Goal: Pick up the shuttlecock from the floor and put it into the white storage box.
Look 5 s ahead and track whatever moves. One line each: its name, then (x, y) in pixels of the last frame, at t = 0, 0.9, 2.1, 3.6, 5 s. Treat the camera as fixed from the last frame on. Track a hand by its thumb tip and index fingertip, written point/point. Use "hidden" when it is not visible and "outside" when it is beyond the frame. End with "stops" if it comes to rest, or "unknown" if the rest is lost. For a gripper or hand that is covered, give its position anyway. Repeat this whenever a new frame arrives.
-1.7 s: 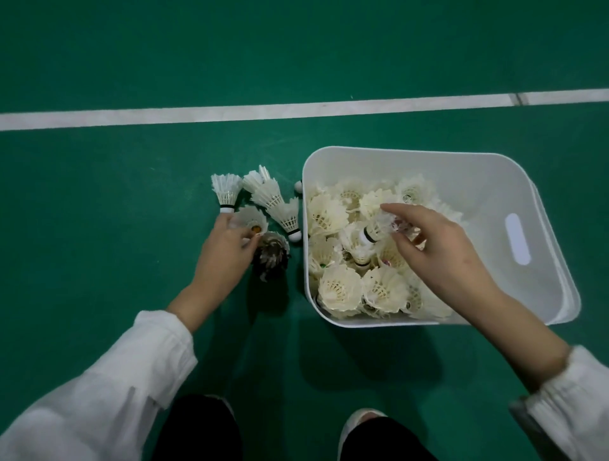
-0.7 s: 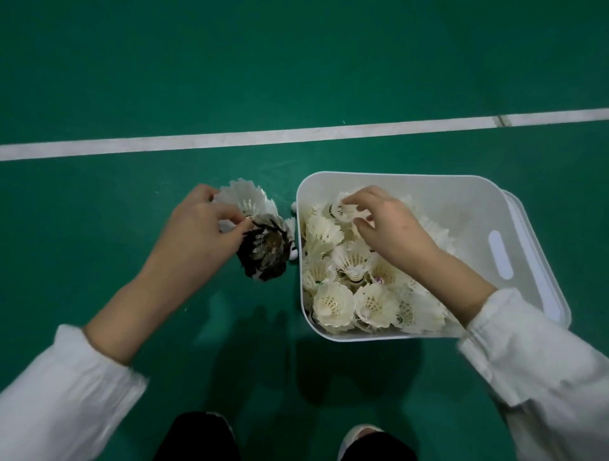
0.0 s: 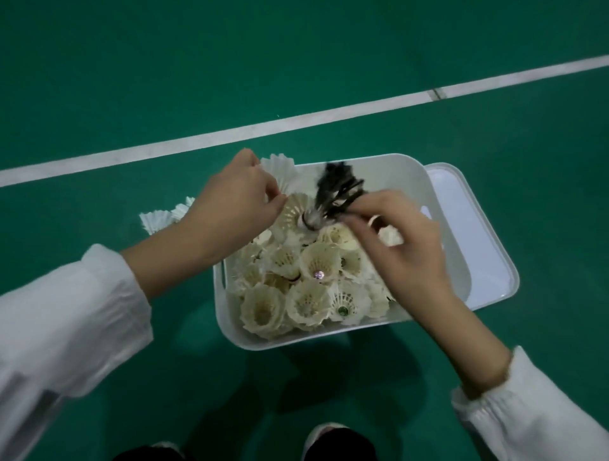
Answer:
black feather shuttlecock: (332, 193) (377, 193) (372, 196) stops
white feather shuttlecock: (278, 174) (315, 184) (367, 242) (369, 253) (369, 253)
white feather shuttlecock: (157, 222) (157, 222) (157, 222) (156, 238) (160, 197)
white feather shuttlecock: (185, 209) (185, 209) (185, 209) hidden (120, 157)
left hand: (290, 187)/(280, 193) (333, 193)/(324, 202) (382, 254)/(367, 249) (156, 221)/(148, 222) (151, 191)/(137, 191)
right hand: (345, 213)/(343, 209) (379, 203)/(371, 187) (379, 261)/(374, 223) (167, 216)/(169, 206) (232, 128)/(230, 126)

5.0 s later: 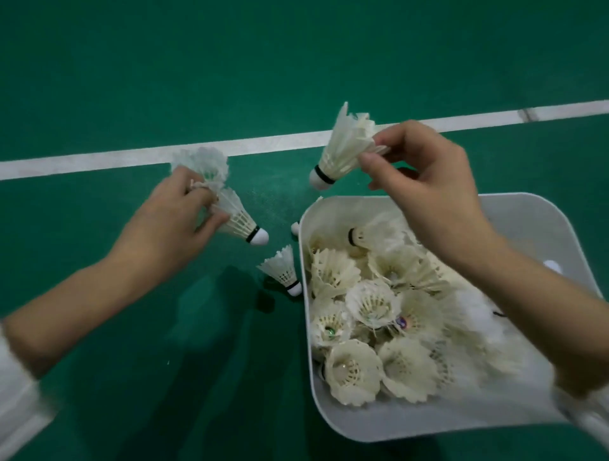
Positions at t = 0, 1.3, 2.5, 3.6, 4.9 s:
white feather shuttlecock: (238, 218) (473, 321) (481, 347) stops
white feather shuttlecock: (201, 168) (572, 279) (534, 347) hidden hidden
white feather shuttlecock: (283, 270) (283, 270) (283, 270) (283, 270) (351, 155)
white feather shuttlecock: (298, 227) hidden hidden hidden (542, 170)
left hand: (230, 211)/(211, 207) (569, 327)/(544, 323) (503, 360)/(502, 357) (244, 271)/(238, 249) (342, 169)/(338, 167)
right hand: (359, 154)/(364, 153) (556, 324)/(561, 322) (558, 362)/(547, 311) (285, 238)/(273, 236) (559, 199)/(564, 203)

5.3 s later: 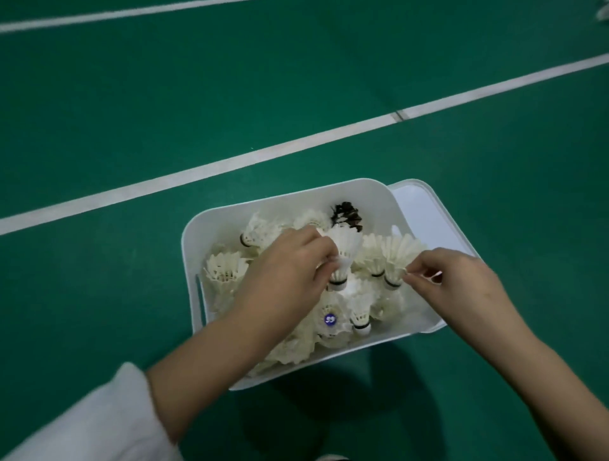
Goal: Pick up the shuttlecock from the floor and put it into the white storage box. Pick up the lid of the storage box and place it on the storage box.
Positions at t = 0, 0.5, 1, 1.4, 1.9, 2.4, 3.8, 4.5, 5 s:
white storage box lid: (430, 221) (430, 221) (430, 221) (430, 221) (414, 253) (452, 276) (306, 261) (312, 270) (303, 272)
white feather shuttlecock: (343, 255) (339, 275) (346, 281) (339, 281) (339, 281) (339, 281) hidden hidden hidden
white feather shuttlecock: (400, 259) (386, 274) (386, 284) (396, 291) (396, 291) (396, 291) hidden hidden hidden
left hand: (338, 259)/(333, 260) (339, 288)/(337, 285) (349, 293)/(349, 278) (514, 330)/(505, 325) (416, 343)/(421, 325) (466, 382)/(480, 368) (194, 283)/(168, 296) (204, 296)/(209, 297) (192, 211)/(199, 211)
right hand: (405, 272)/(405, 277) (399, 283)/(390, 286) (383, 292)/(381, 283) (489, 316)/(479, 310) (452, 335)/(441, 326) (526, 353)/(520, 341) (396, 226)/(412, 229) (409, 242)/(415, 234) (359, 181)/(374, 170)

